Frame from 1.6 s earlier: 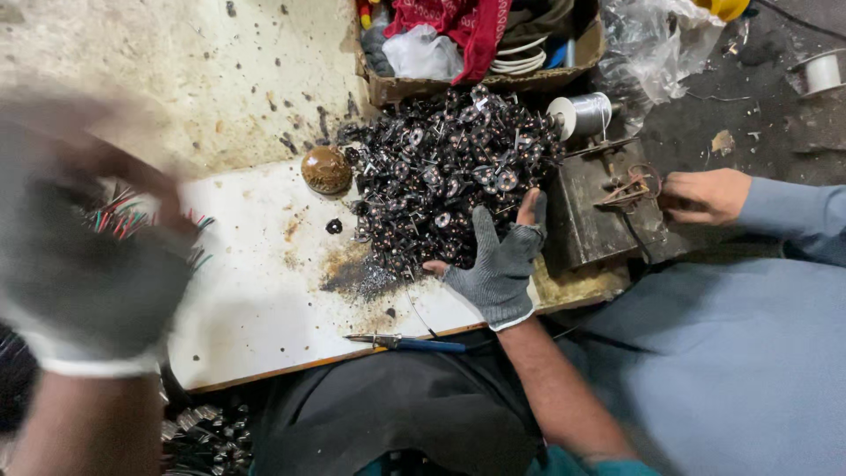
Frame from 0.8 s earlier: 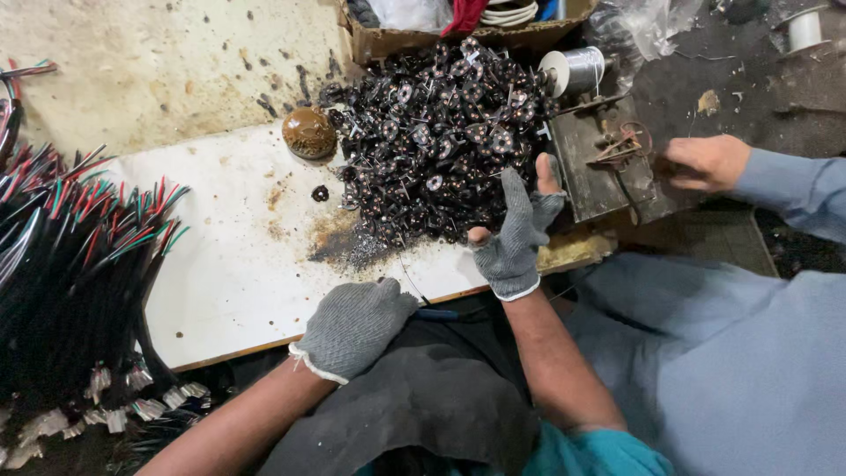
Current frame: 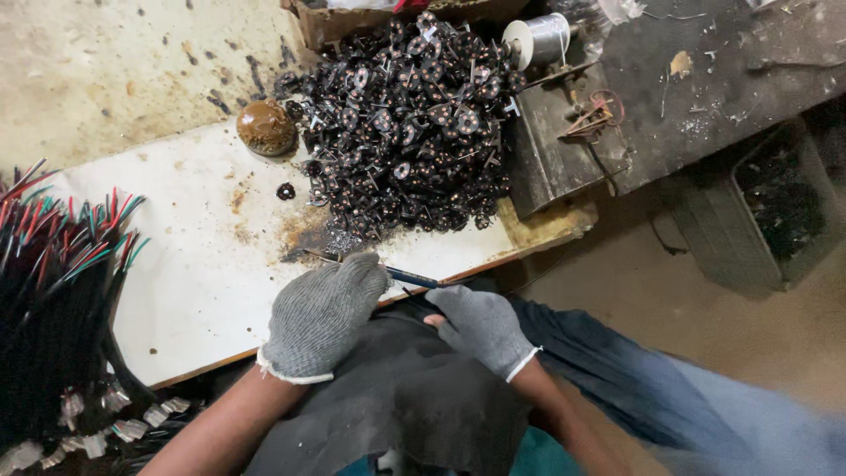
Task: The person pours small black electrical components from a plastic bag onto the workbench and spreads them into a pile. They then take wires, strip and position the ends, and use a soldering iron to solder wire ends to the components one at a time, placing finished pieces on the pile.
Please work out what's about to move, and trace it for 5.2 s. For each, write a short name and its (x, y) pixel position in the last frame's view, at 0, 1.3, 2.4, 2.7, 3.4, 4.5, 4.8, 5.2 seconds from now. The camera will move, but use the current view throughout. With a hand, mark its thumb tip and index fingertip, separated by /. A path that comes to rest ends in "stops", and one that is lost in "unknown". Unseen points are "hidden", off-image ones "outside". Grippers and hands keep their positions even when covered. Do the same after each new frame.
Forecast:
blue-handled soldering iron: (377, 270) (381, 246) (377, 233) (357, 243) (348, 260) (311, 287) (290, 322) (249, 376)
round brown lump of flux: (267, 128) (267, 128) (259, 125) (231, 190) (296, 245) stops
left hand: (367, 298)/(379, 275) (336, 267)/(325, 255) (279, 138)/(191, 51) (243, 215)/(153, 141) (260, 290)/(149, 215) (343, 319)/(347, 294) (351, 323)/(347, 313) (326, 333)/(332, 321)
right hand: (428, 323)/(432, 299) (388, 278)/(408, 272) (389, 265)/(415, 266) (382, 270)/(409, 263) (380, 273)/(408, 264) (366, 305)/(393, 290) (364, 324)/(381, 304) (367, 333)/(377, 305)

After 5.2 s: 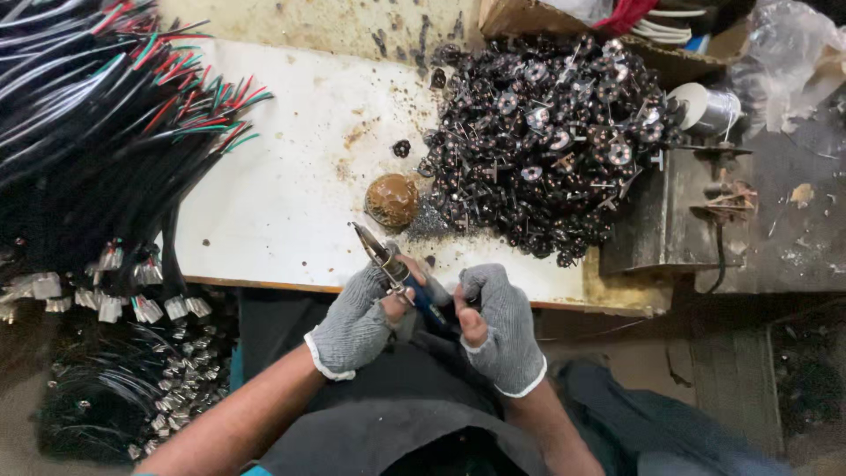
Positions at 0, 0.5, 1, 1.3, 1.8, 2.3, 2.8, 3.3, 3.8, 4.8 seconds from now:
blue-handled soldering iron: (404, 282) (400, 320) (388, 326) (380, 322) (359, 300) (334, 288) (367, 283) (376, 284) (420, 310) (427, 310)
left hand: (411, 293)/(417, 284) (429, 354)/(430, 321) (426, 350)/(421, 341) (425, 338)/(415, 335) (407, 311)/(395, 314) (387, 292)/(376, 298) (366, 288)/(380, 277) (379, 293)/(389, 285) (423, 312)/(425, 316) (432, 322)/(430, 321)
right hand: (457, 309)/(466, 288) (414, 387)/(441, 351) (403, 378)/(431, 345) (406, 373)/(428, 347) (428, 351)/(429, 334) (423, 357)/(433, 354) (413, 354)/(423, 350) (411, 353)/(421, 349) (422, 335)/(447, 327) (426, 332)/(450, 330)

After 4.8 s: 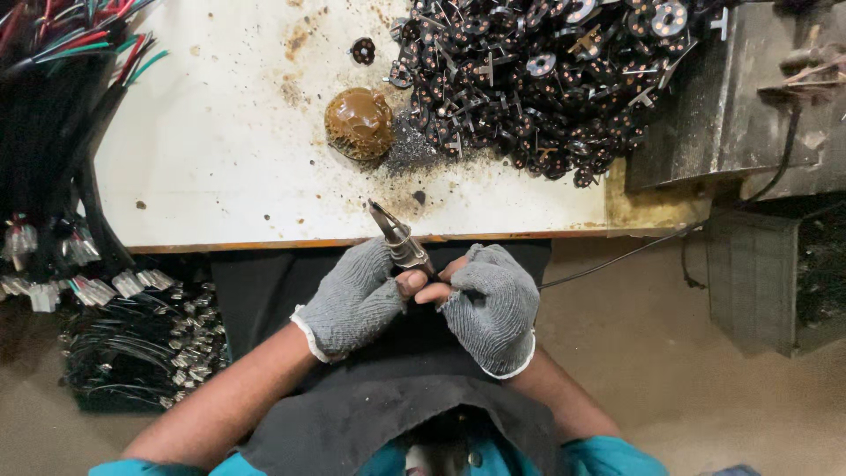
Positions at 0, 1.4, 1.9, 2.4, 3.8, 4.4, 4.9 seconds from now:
blue-handled soldering iron: (416, 262) (407, 251) (399, 244) (420, 253) (500, 207) (504, 168) (474, 207)
small black round component: hidden hidden hidden hidden hidden (479, 161) (401, 192)
left hand: (423, 276)/(423, 273) (410, 267)/(411, 258) (405, 260)/(407, 252) (416, 269)/(420, 253) (363, 214)/(352, 207) (375, 225)/(362, 211) (394, 218)/(397, 165)
right hand: (417, 289)/(446, 284) (426, 270)/(431, 262) (415, 272)/(426, 266) (430, 267)/(443, 270) (480, 229)/(474, 191) (455, 153)/(476, 144) (417, 206)/(437, 194)

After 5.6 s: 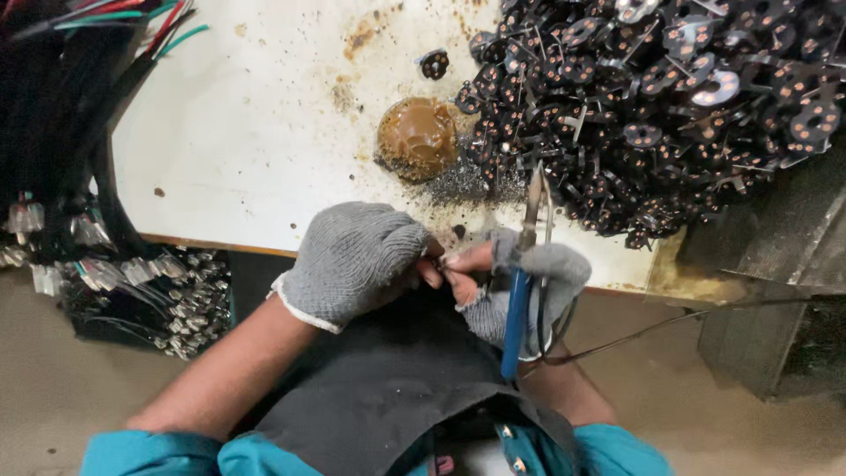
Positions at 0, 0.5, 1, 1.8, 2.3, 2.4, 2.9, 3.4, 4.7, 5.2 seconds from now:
blue-handled soldering iron: (522, 271) (486, 251) (534, 265) (529, 261) (493, 261) (480, 256) (481, 249) (529, 278) (529, 314) (531, 283)
small black round component: (440, 264) (411, 257) (403, 303) (411, 247) (425, 243) (425, 239) (427, 234) (432, 240) stops
black cable with colored wire ends: hidden hidden hidden hidden hidden hidden (80, 116) (340, 285) (382, 287) (395, 280)
left hand: (417, 274)/(427, 249) (398, 274)/(411, 252) (386, 311)/(398, 294) (392, 263)/(409, 249) (373, 307)/(371, 290) (299, 250)/(277, 255) (81, 157)/(52, 141) (353, 292)/(338, 280) (429, 302)/(428, 299) (420, 294)/(426, 282)
right hand: (450, 272)/(459, 265) (456, 244)/(451, 225) (470, 242)/(482, 228) (470, 239)/(494, 229) (430, 252)/(467, 245) (419, 253)/(454, 244) (419, 245)/(447, 236) (432, 290)/(472, 252) (453, 297)/(455, 290) (450, 284)/(462, 274)

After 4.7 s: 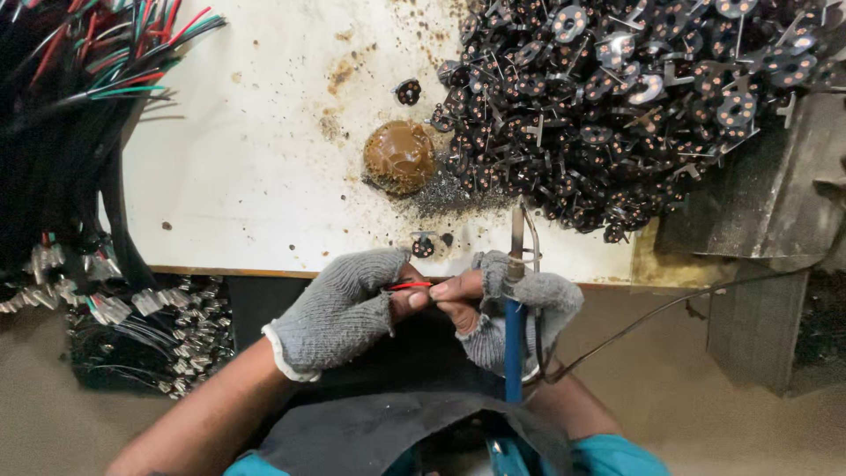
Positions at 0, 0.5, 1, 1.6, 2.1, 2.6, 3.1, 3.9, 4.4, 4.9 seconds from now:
blue-handled soldering iron: (514, 304) (514, 276) (504, 272) (491, 254) (470, 252) (496, 282) (484, 309) (481, 310) (480, 310) (469, 319)
black cable with colored wire ends: (377, 291) (388, 284) (379, 283) (307, 185) (324, 170) (383, 266) (391, 258) (395, 256) stops
left hand: (421, 300)/(421, 300) (412, 294)/(417, 282) (411, 290)/(404, 276) (351, 174)/(331, 176) (364, 166)/(343, 166) (399, 276)/(399, 256) (407, 263)/(404, 250) (410, 268)/(399, 250) (414, 257)/(406, 244) (409, 263)/(402, 244)
right hand: (443, 295)/(445, 289) (439, 284)/(450, 275) (437, 281)/(447, 272) (432, 244)/(464, 236) (418, 247)/(453, 237) (459, 310)/(474, 259) (462, 301)/(460, 285) (457, 305)/(456, 287) (460, 308)/(461, 289) (448, 313)/(446, 293)

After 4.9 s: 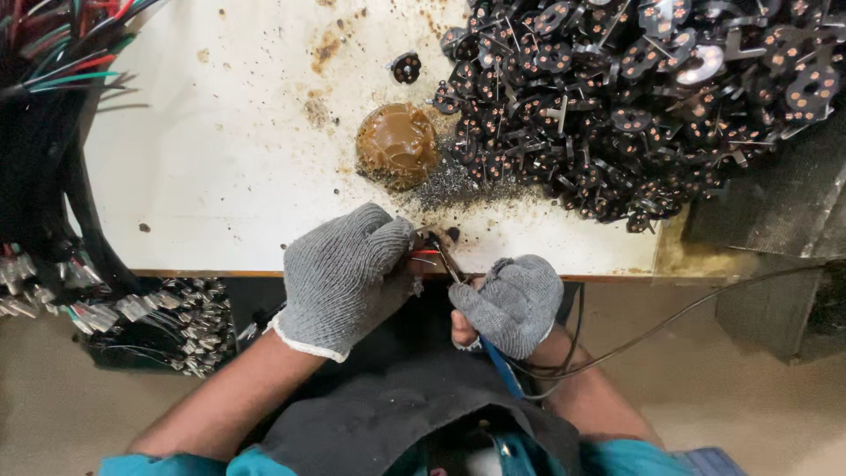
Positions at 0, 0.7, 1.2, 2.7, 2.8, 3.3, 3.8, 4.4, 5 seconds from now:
blue-handled soldering iron: (477, 323) (488, 320) (482, 319) (493, 326) (493, 326) (482, 327) (484, 323) (505, 306) (502, 334)
right hand: (455, 315)/(452, 295) (459, 313)/(461, 293) (458, 312)/(458, 294) (472, 317)/(468, 297) (472, 319)/(469, 297) (460, 314)/(454, 299) (462, 312)/(456, 297) (469, 302)/(483, 279) (472, 316)/(469, 293)

